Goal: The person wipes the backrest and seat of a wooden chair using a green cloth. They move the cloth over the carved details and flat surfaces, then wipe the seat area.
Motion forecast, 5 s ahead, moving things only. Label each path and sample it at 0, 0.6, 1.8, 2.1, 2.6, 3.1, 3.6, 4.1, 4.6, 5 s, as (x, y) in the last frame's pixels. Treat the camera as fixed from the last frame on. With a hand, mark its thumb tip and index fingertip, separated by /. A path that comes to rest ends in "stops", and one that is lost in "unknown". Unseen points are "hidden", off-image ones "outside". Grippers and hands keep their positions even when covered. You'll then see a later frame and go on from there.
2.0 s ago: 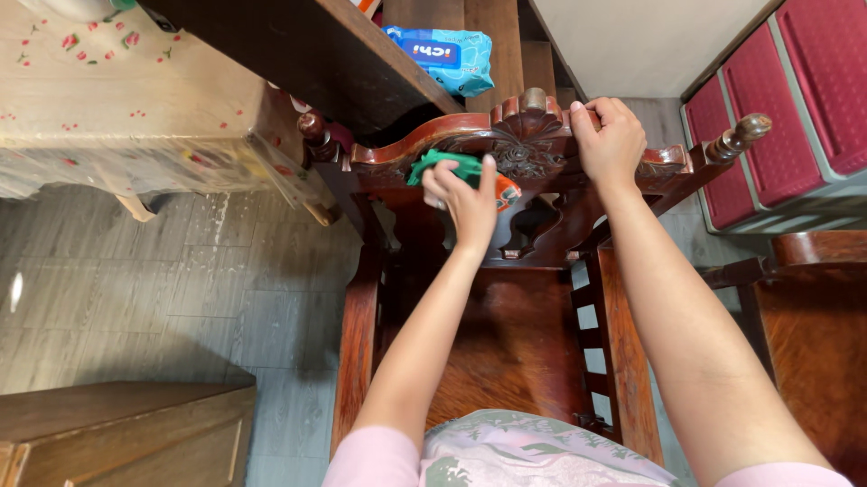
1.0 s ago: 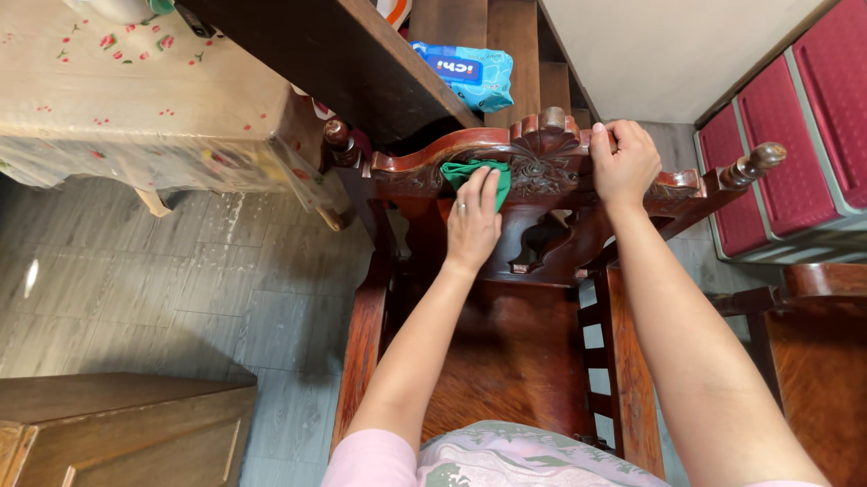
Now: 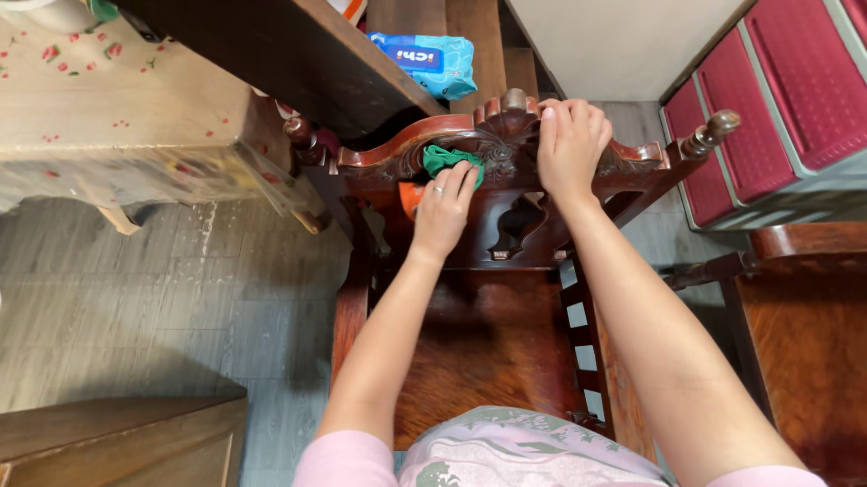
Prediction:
green cloth with orange trim: (447, 168) (477, 152) (439, 172) (482, 180) (453, 183) (446, 183) (484, 186) (322, 151) (457, 122) (366, 169)
left hand: (465, 192)/(474, 166) (478, 190)/(495, 152) (451, 199)/(455, 158) (502, 204)/(501, 171) (456, 206)/(472, 174) (455, 202)/(469, 181) (492, 207)/(502, 196) (338, 183)/(340, 149) (478, 143)/(474, 109) (382, 166)/(378, 151)
right hand: (547, 112)/(543, 107) (542, 118)/(540, 105) (538, 125)/(537, 111) (539, 124)/(538, 110) (538, 124)/(538, 110) (533, 129)/(534, 107) (532, 131)/(532, 108) (536, 130)/(537, 109) stops

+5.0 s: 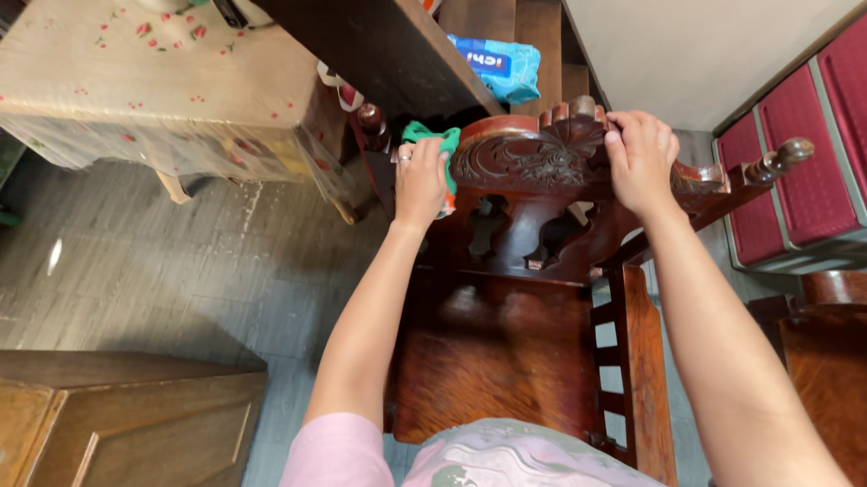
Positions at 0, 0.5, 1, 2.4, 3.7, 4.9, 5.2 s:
green cloth with orange trim: (432, 152) (589, 229) (650, 195) (672, 157) (694, 254) (621, 377) (626, 372)
left hand: (448, 150)/(446, 135) (565, 200)/(559, 165) (580, 151)/(580, 104) (585, 117)/(586, 84) (571, 154)/(570, 122) (560, 355)/(568, 320) (575, 377)/(582, 347)
right hand: (608, 139)/(612, 114) (617, 217)/(582, 197) (632, 209)/(639, 181) (666, 191)/(684, 139) (678, 278)/(695, 239) (604, 394)/(622, 368) (609, 388)/(625, 362)

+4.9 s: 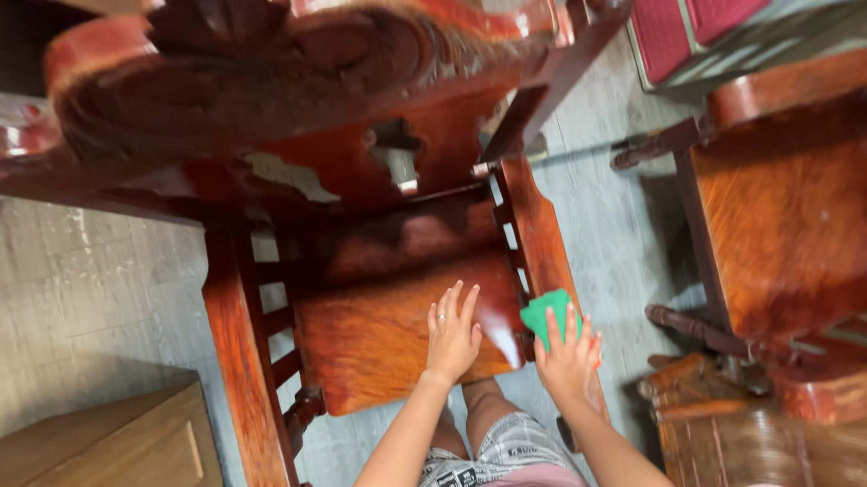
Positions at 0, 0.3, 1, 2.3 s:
green cloth with orange trim: (553, 319) (558, 308) (528, 211) (532, 232)
left hand: (476, 330)/(473, 289) (501, 345)/(499, 310) (515, 312)/(503, 285) (520, 310)/(507, 289)
right hand: (540, 342)/(551, 311) (545, 330)/(554, 299) (512, 235)/(525, 200) (524, 258)/(533, 226)

